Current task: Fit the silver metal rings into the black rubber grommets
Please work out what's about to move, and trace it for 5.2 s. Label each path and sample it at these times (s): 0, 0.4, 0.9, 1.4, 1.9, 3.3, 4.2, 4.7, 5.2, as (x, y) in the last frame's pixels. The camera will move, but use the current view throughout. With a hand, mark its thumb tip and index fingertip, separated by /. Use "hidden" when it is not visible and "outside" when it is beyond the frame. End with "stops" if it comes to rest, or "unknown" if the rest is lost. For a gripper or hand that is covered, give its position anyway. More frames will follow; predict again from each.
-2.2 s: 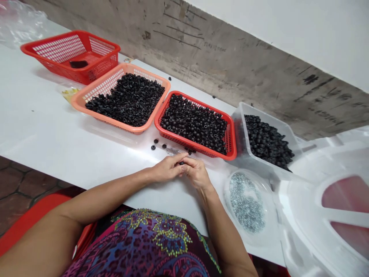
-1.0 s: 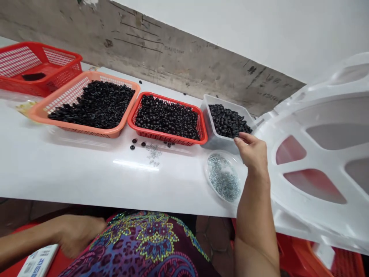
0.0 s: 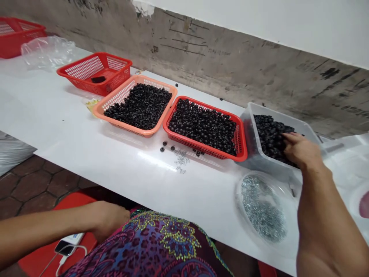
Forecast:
black rubber grommet: (172, 148) (172, 148) (173, 149) (174, 151) (178, 154) (184, 169) (182, 159) (183, 163) (185, 165)
black rubber grommet cap: (198, 153) (198, 153) (198, 153) (198, 153) (198, 153) (198, 153) (195, 157) (192, 163) (188, 164)
right hand: (282, 141)/(277, 140) (253, 144)/(250, 134) (204, 160)/(198, 159) (198, 159)/(192, 155) (191, 163)/(186, 160) (184, 168)/(188, 168) (196, 160)/(193, 160) (194, 163)/(192, 161) (190, 166)/(187, 165)

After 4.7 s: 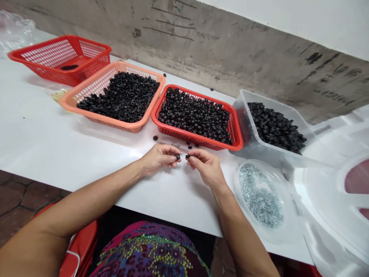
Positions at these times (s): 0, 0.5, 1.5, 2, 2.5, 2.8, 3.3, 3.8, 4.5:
black rubber grommet: (178, 157) (179, 159) (181, 162) (179, 161) (182, 163) (183, 162) (182, 159) hidden hidden
left hand: (179, 160)/(180, 155) (181, 163)/(182, 157) (179, 164)/(186, 163) (177, 162)/(184, 164) (181, 163)/(187, 164) (183, 169)/(190, 152) (183, 165)/(187, 151) (174, 144)/(171, 139) (156, 136)/(159, 133)
right hand: (189, 157)/(188, 154) (185, 160)/(182, 159) (184, 163)/(183, 163) (181, 162)/(181, 163) (184, 167)/(175, 159) (184, 165)/(178, 159) (185, 162)/(180, 155) (244, 136)/(225, 136) (206, 150)/(201, 150)

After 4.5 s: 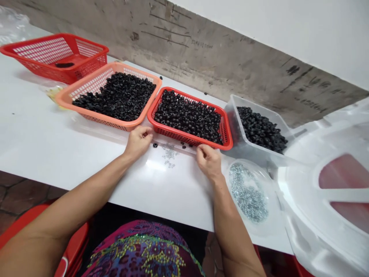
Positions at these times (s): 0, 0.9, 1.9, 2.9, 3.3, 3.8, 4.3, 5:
black rubber grommet: (155, 145) hidden (164, 145) (166, 146) (172, 157) (173, 161) (173, 156) (173, 156)
left hand: (152, 135)/(155, 133) (156, 147)/(159, 146) (165, 147)/(167, 145) (166, 149)/(171, 146) (173, 160)/(172, 156) (173, 163)/(174, 162) (174, 158)/(173, 154) (174, 159)/(175, 155)
right hand: (199, 149)/(195, 149) (188, 151)/(184, 149) (187, 154)/(183, 152) (181, 162)/(177, 167) (177, 159)/(177, 163) (175, 160)/(178, 166) (186, 153)/(183, 151) (180, 157)/(181, 155)

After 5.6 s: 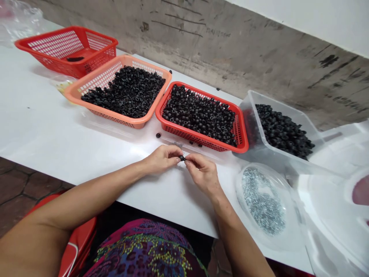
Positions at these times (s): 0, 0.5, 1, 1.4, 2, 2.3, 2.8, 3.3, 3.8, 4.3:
black rubber grommet: (181, 158) (183, 161) (181, 161) (185, 162) (188, 159) (192, 156) hidden hidden hidden hidden
left hand: (180, 161)/(183, 159) (179, 162)/(186, 162) (177, 162)/(184, 164) (182, 163)/(188, 168) (184, 161)/(190, 154) (183, 159)/(188, 154) (181, 158)/(182, 151) (164, 136)/(166, 133) (158, 134)/(161, 130) (155, 138)/(161, 133)
right hand: (187, 161)/(183, 160) (187, 163)/(184, 164) (185, 163)/(180, 165) (187, 164)/(188, 161) (188, 163)/(184, 156) (195, 158)/(188, 152) (267, 140)/(239, 134) (221, 146)/(217, 147) (203, 153)/(199, 143) (201, 153)/(199, 144)

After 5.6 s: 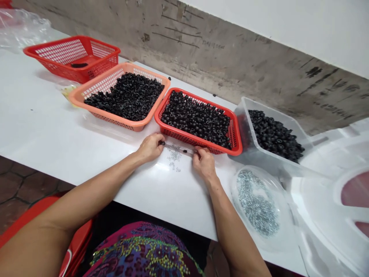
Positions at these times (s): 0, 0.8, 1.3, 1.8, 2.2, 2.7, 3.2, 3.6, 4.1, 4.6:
black rubber grommet: (162, 143) (162, 143) (171, 148) (172, 149) (174, 153) (179, 161) (181, 161) (180, 160) stops
left hand: (161, 145)/(166, 144) (162, 147)/(167, 145) (172, 153)/(173, 148) (173, 152)/(174, 147) (175, 158)/(176, 152) (178, 164)/(181, 162) (183, 166)/(183, 162) (181, 165)/(181, 159) (181, 164)/(181, 158) (181, 160)/(180, 156)
right hand: (195, 153)/(191, 147) (195, 158)/(189, 157) (193, 158)/(187, 156) (194, 176)/(188, 177) (190, 164)/(186, 166) (182, 162)/(182, 164) (183, 157)/(183, 156) (185, 155)/(185, 155) (184, 157)/(186, 155) (187, 159)/(185, 154)

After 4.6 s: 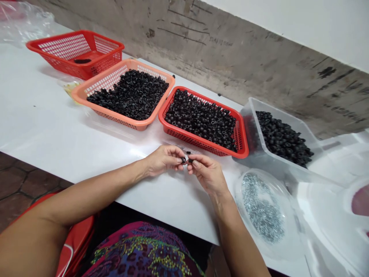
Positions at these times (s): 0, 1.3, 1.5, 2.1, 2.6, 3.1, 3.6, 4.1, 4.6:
black rubber grommet: (184, 160) (184, 162) (185, 165) (181, 166) (185, 168) (189, 164) (193, 162) hidden hidden
left hand: (185, 162)/(184, 158) (180, 164)/(186, 162) (181, 166)/(187, 165) (177, 166)/(183, 168) (184, 168)/(189, 170) (188, 166)/(192, 161) (183, 157)/(183, 153) (182, 157)/(182, 153) (176, 152)/(180, 152)
right hand: (192, 162)/(190, 156) (190, 166)/(185, 166) (190, 166)/(186, 167) (185, 168)/(184, 171) (187, 172)/(181, 165) (190, 168)/(185, 160) (196, 159)/(187, 161) (225, 148)/(220, 144) (224, 127)/(221, 121)

